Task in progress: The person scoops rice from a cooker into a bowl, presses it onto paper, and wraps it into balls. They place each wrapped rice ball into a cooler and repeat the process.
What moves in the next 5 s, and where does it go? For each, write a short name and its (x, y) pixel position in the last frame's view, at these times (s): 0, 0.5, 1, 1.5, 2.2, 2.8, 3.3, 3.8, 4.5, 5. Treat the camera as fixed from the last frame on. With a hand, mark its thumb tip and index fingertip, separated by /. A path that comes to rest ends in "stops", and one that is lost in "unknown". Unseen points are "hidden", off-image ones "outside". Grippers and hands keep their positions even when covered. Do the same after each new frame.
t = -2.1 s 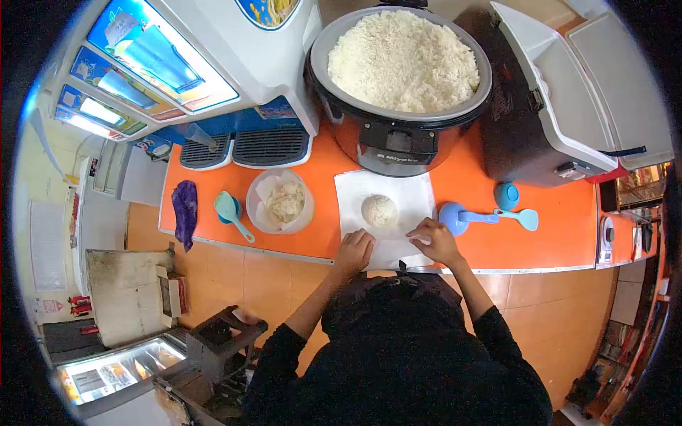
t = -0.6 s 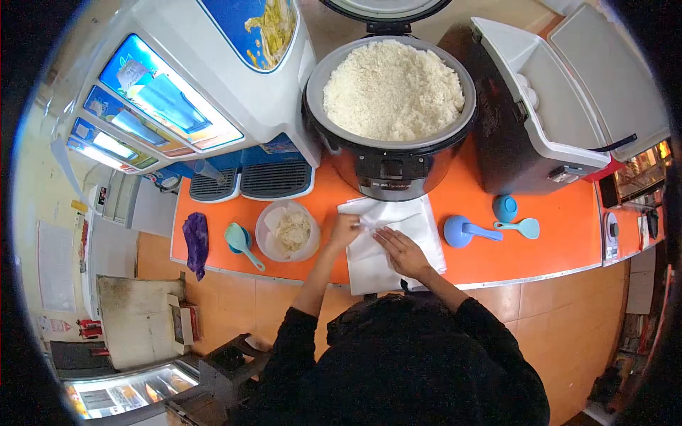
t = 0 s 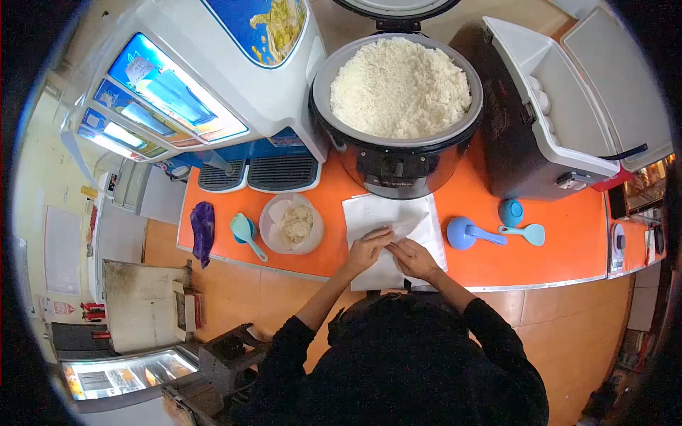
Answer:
blue plastic rice scoop: (468, 233) (468, 233) (468, 233) (468, 233) (468, 233) (472, 191) (386, 66) (373, 111) (368, 91) (419, 119)
rice ball in white wrapping paper: (389, 236) (388, 234) (386, 233) (394, 232) (416, 240) (499, 264) (507, 266) stops
left hand: (385, 242)/(392, 232) (374, 249)/(374, 242) (369, 234)/(371, 224) (384, 242)/(378, 229) (418, 226)/(413, 226) (504, 269)/(494, 249) (388, 192)/(361, 184) (398, 168)/(351, 155) (397, 168)/(353, 155) (391, 172)/(346, 162)
right hand: (399, 258)/(389, 244) (409, 244)/(405, 238) (403, 230)/(400, 219) (406, 248)/(407, 226) (436, 261)/(433, 241) (491, 207)/(496, 195) (415, 62)/(424, 61) (376, 100)/(376, 89) (379, 84)/(380, 74) (430, 105)/(433, 94)

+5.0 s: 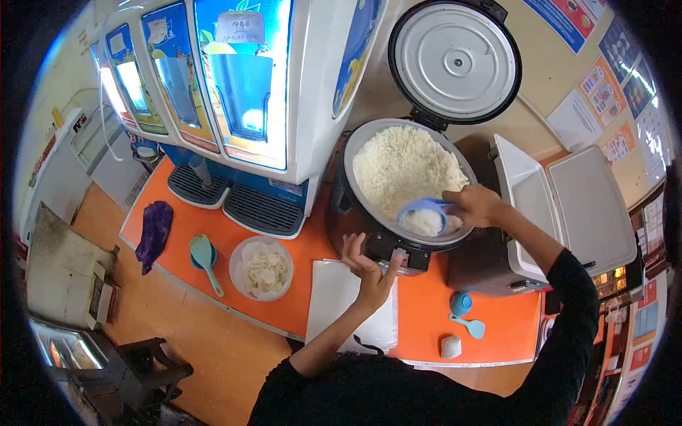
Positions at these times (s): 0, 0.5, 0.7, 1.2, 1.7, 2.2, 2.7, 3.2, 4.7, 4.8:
blue plastic rice scoop: (426, 216) (378, 319) (371, 299) (351, 303) (410, 309) (421, 313) stops
rice ball in white wrapping paper: hidden hidden hidden hidden (350, 303) (350, 304) (352, 304) (343, 318) (359, 316) (355, 316)
left hand: (397, 259)/(360, 237) (336, 327)/(332, 282) (336, 327)/(332, 280) (336, 329)/(333, 280) (339, 338)/(335, 332) (329, 335)/(332, 327) (321, 297)/(323, 302) (306, 318)/(308, 334) (345, 328)/(347, 319) (337, 323)/(339, 319)
right hand: (448, 213)/(451, 203) (385, 330)/(383, 336) (378, 316)/(381, 302) (348, 304)/(358, 294) (412, 308)/(425, 301) (380, 329)/(380, 324) (386, 300)/(387, 301) (365, 332)/(367, 313) (367, 330)/(369, 319) (369, 328)/(370, 317)

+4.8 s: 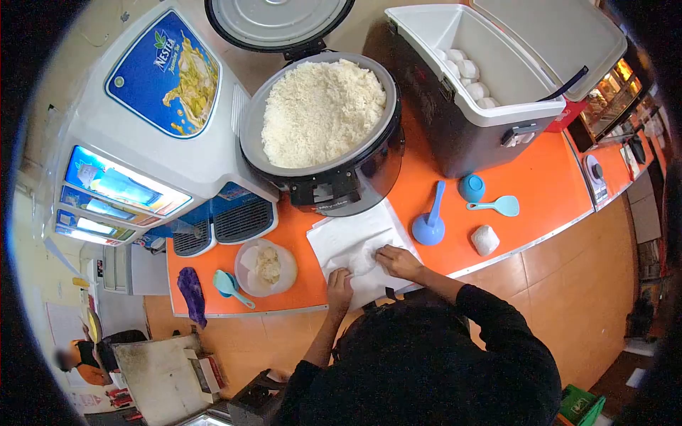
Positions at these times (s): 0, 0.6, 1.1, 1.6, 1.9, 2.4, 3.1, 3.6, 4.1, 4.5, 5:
blue plastic rice scoop: (430, 223) (430, 223) (430, 223) (430, 223) (430, 223) (432, 212) (287, 93) (274, 117) (314, 154) (290, 135) (297, 149)
rice ball in white wrapping paper: (360, 261) (358, 258) (361, 253) (376, 251) (438, 266) (446, 253) (457, 236) stops
left hand: (349, 276)/(348, 271) (348, 267)/(344, 260) (354, 257)/(347, 251) (375, 233)/(370, 241) (427, 246)/(419, 243) (376, 280)/(371, 262) (336, 249)/(312, 235) (321, 195)/(277, 192) stops
right hand: (382, 265)/(375, 255) (373, 253)/(372, 246) (378, 266)/(370, 245) (384, 261)/(378, 243) (407, 247)/(405, 231) (436, 205)/(433, 189) (319, 85)/(307, 69) (291, 104)/(283, 96) (321, 143)/(318, 131) (301, 114)/(293, 103) (306, 139)/(304, 130)

